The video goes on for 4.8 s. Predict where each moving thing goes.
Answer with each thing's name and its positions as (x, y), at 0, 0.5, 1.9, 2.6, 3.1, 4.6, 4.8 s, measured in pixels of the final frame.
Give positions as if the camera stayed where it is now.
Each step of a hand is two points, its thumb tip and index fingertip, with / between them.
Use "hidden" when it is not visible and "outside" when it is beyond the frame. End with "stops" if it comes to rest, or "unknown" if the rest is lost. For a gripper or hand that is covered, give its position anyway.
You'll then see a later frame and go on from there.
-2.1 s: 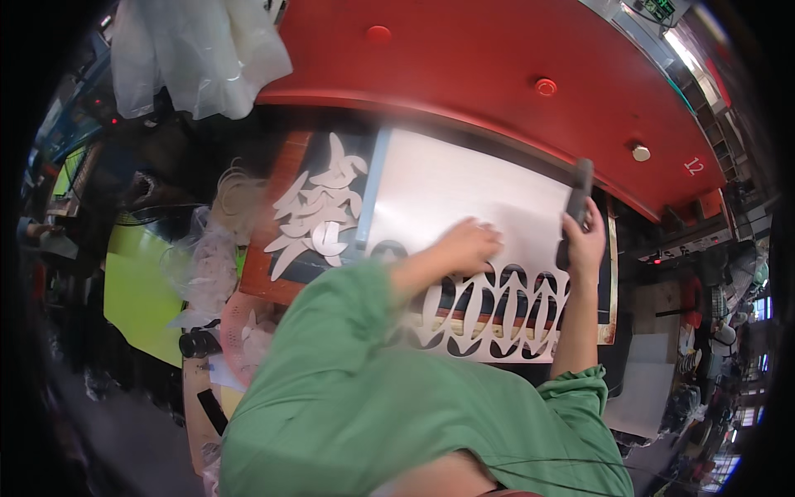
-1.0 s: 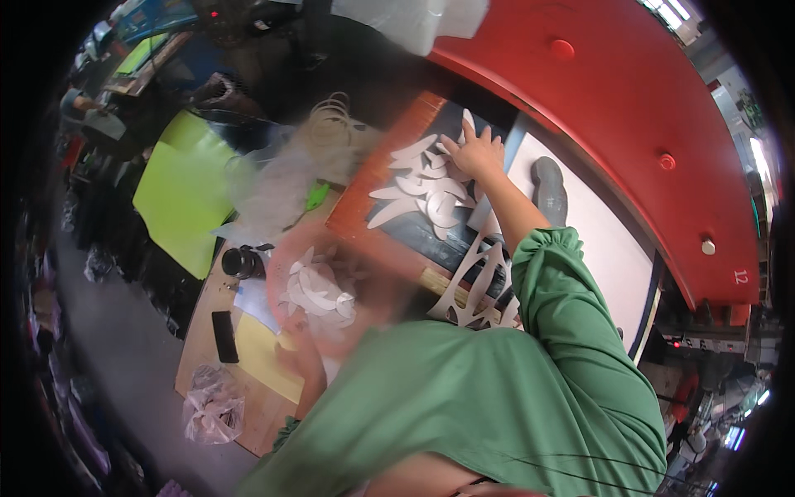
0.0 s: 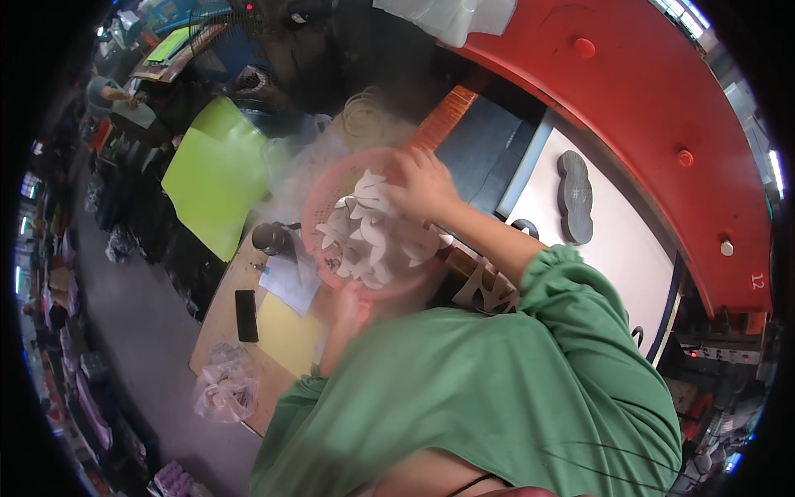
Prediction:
dark gray metal cutting die: (575, 196) (575, 196) (562, 187) (554, 178) (564, 165) stops
white sheet with cutouts: (596, 248) (596, 248) (596, 248) (596, 248) (614, 246) (618, 218) (614, 224)
pile of white cut pieces: (376, 230) (354, 239) (356, 250) (356, 250) (356, 250) hidden hidden
pink plastic basket: (373, 226) (370, 238) (399, 222) stops
wooden sliding tray with black mat: (528, 217) (528, 217) (528, 217) (528, 217) (562, 235) (584, 201) (576, 210)
left hand: (359, 282)/(357, 267) (358, 293)/(364, 281) (481, 242)/(487, 219) (486, 277)/(493, 246) (503, 241)/(509, 214) (535, 170)/(534, 152) (522, 190)/(516, 171)
right hand: (387, 191)/(397, 154) (384, 253)/(373, 214) (551, 183)/(576, 176) (542, 179)/(567, 177) (561, 294)/(579, 282) (623, 250)/(626, 259) (621, 264)/(624, 280)

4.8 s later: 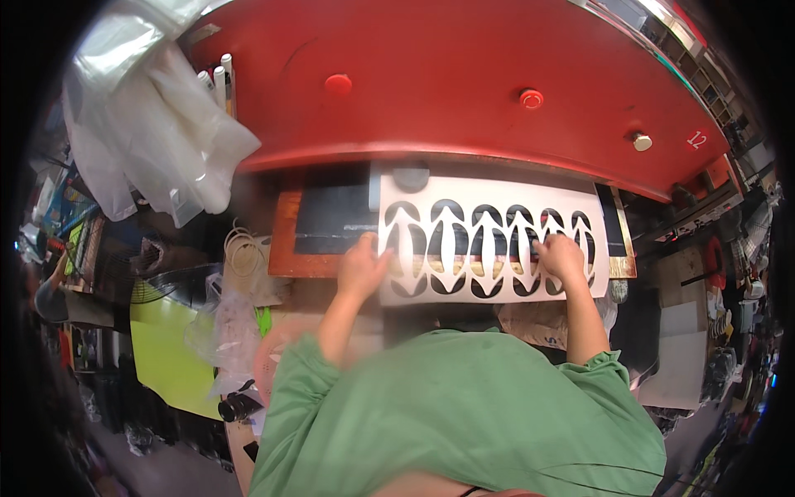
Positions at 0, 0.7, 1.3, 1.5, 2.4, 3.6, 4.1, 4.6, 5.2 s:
dark gray metal cutting die: (410, 175) (401, 233) (448, 231) (449, 230) (449, 173) hidden (445, 197) (478, 217) (492, 217)
white sheet with cutouts: (491, 230) (498, 291) (498, 291) (498, 291) (498, 229) (497, 220) (493, 276) stops
wooden sliding tray with black mat: (453, 230) (457, 281) (457, 281) (457, 281) (477, 229) (478, 216) (468, 268) stops
left hand: (388, 254)/(373, 238) (406, 338)/(396, 308) (408, 331)/(397, 304) (408, 331)/(398, 302) (385, 249)/(374, 249) (388, 217)/(377, 218) (407, 258)/(399, 239) (426, 294)/(421, 263) (418, 282)/(410, 252)
right hand: (534, 243)/(548, 253) (391, 263)/(405, 214) (439, 252)/(446, 221) (440, 252)/(448, 220) (575, 184)/(576, 193) (521, 218)/(525, 224) (435, 211)/(458, 176) (468, 219)/(478, 194) (488, 241)/(505, 210)

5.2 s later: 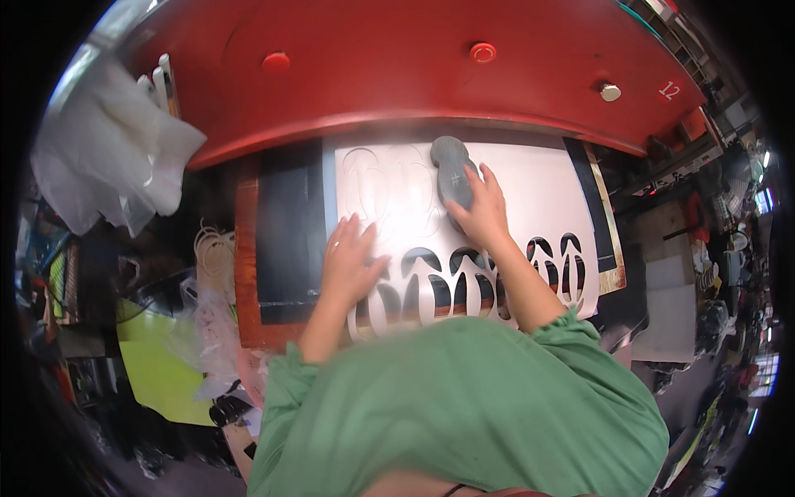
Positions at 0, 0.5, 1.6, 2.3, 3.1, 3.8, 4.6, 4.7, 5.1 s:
dark gray metal cutting die: (455, 181) (450, 146) hidden (448, 157) (477, 189) (496, 186) (542, 168) (542, 172) (502, 177)
white sheet with cutouts: (462, 239) (461, 197) (458, 186) (465, 224) (463, 235) stops
wooden sliding tray with black mat: (429, 236) (456, 193) (445, 184) (441, 224) (435, 238) stops
left hand: (384, 256)/(372, 226) (357, 244)/(336, 225) (349, 191)/(335, 176) (355, 241)/(340, 231) (384, 281)/(373, 250) (384, 272)/(372, 243) unknown
right hand: (453, 206)/(468, 172) (474, 219)/(482, 205) (480, 180)/(490, 186) (435, 174)/(461, 140) (474, 185)/(483, 159) (491, 192)/(504, 163) (527, 157)/(525, 157) (531, 165)/(529, 160) (497, 196)/(512, 170)

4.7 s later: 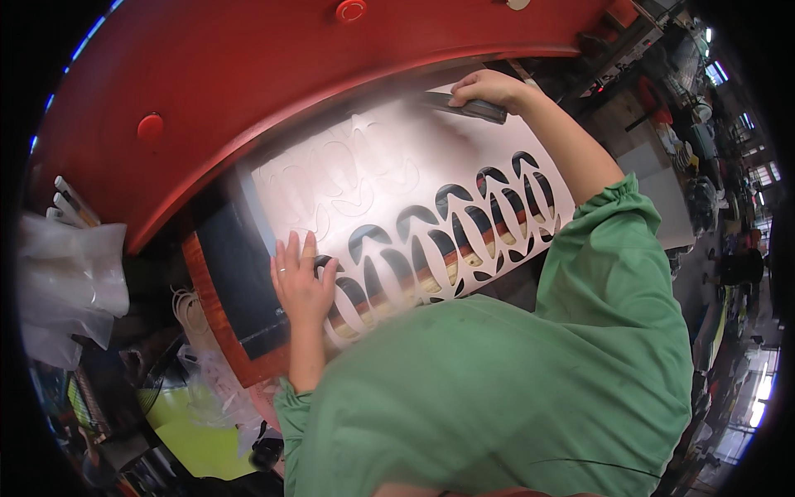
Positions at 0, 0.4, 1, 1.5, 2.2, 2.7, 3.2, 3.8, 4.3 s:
dark gray metal cutting die: (467, 107) (426, 129) (417, 127) (408, 100) (408, 100) (408, 100) (408, 100) (443, 143) (480, 133)
white sheet with cutouts: (404, 203) (404, 203) (404, 203) (401, 170) (374, 154) (388, 149) (395, 168) (421, 213) (420, 224)
wooden sliding tray with black mat: (379, 215) (379, 215) (379, 215) (383, 182) (368, 150) (375, 151) (379, 178) (404, 222) (405, 231)
left hand: (332, 262)/(310, 236) (333, 261)/(311, 236) (331, 264)/(309, 237) (313, 282)/(288, 273) (268, 202)/(255, 205) (267, 203)/(257, 211) (293, 258)/(285, 267) (344, 350)/(336, 359) (347, 350)/(337, 357)
right hand: (453, 104)/(451, 99) (429, 149)/(437, 116) (419, 151)/(426, 117) (436, 211)/(442, 178) (459, 59)/(464, 66) (425, 133)/(431, 132) (443, 141)/(451, 138) (433, 159)/(436, 122) (470, 149)/(476, 114)

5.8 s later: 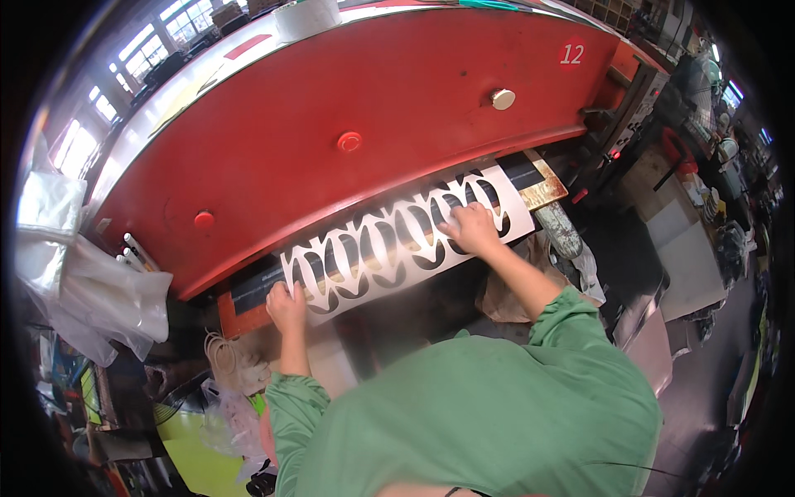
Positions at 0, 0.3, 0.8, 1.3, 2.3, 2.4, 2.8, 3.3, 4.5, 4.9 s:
dark gray metal cutting die: hidden hidden (444, 182) (465, 224) (506, 217) (506, 217) (506, 217) (506, 217) (506, 217) (514, 229)
white sheet with cutouts: (400, 242) (401, 245) (408, 260) (423, 295) (423, 295) (424, 290) (413, 262) (397, 239) (431, 272) (426, 297)
wooden sliding tray with black mat: (393, 241) (393, 244) (399, 264) (417, 299) (417, 299) (417, 293) (405, 266) (385, 241) (429, 278) (438, 310)
left hand: (297, 284)/(288, 290) (297, 284)/(288, 290) (308, 320)/(301, 329) (339, 406)/(332, 415) (337, 405)/(331, 413) (333, 396)/(327, 403) (307, 332)/(302, 339) (293, 285)/(286, 290) (319, 369)/(313, 377) (341, 423)/(337, 432)
right hand: (447, 220)/(458, 215) (445, 227)/(455, 218) (469, 247)/(480, 243) (466, 249)/(476, 217) (518, 275)/(538, 246) (515, 290)/(534, 264) (479, 246)/(490, 228) (492, 101)/(500, 116) (508, 294)/(519, 281) (511, 249)/(530, 216)

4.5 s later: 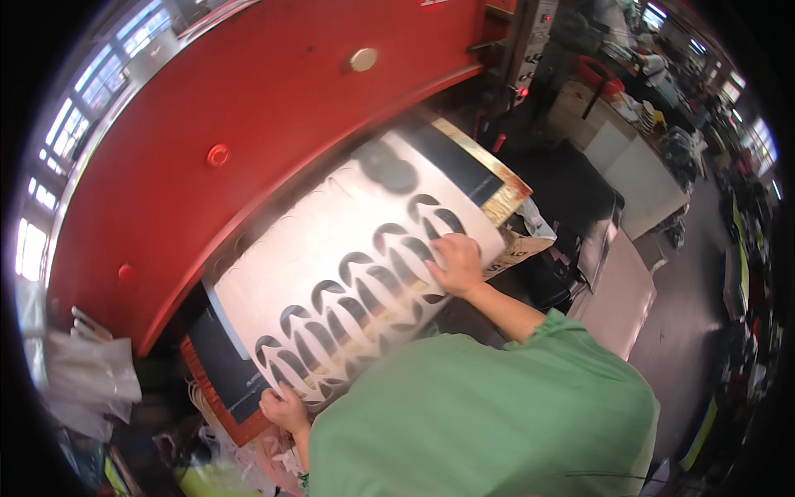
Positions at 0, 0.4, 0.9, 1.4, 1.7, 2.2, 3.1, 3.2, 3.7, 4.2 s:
dark gray metal cutting die: (386, 166) (409, 190) (440, 162) (466, 172) stops
white sheet with cutouts: (354, 261) (359, 286) (357, 291) (380, 271) (370, 288) (341, 279) (331, 285) stops
wooden sliding tray with black mat: (352, 267) (363, 296) (386, 271) stops
small white cut pieces: hidden hidden hidden hidden hidden hidden (402, 205) (404, 204) (383, 168) (385, 174)
left hand: (280, 384)/(278, 394) (316, 431)/(316, 440) (311, 432)/(303, 436) (375, 342)/(360, 334) (424, 238)/(415, 201) (371, 209)/(383, 207) (333, 211)/(365, 188) (330, 213)/(367, 192) (327, 214)/(363, 193) (333, 205)/(370, 186)
right hand: (431, 260)/(437, 243) (418, 214)/(430, 176) (436, 170)/(439, 142) (483, 235)/(478, 227) (469, 218)/(443, 208) (416, 194)/(407, 184) (411, 171)/(382, 172) (417, 170)/(390, 171) (377, 168)/(379, 167) (380, 168)/(374, 173)

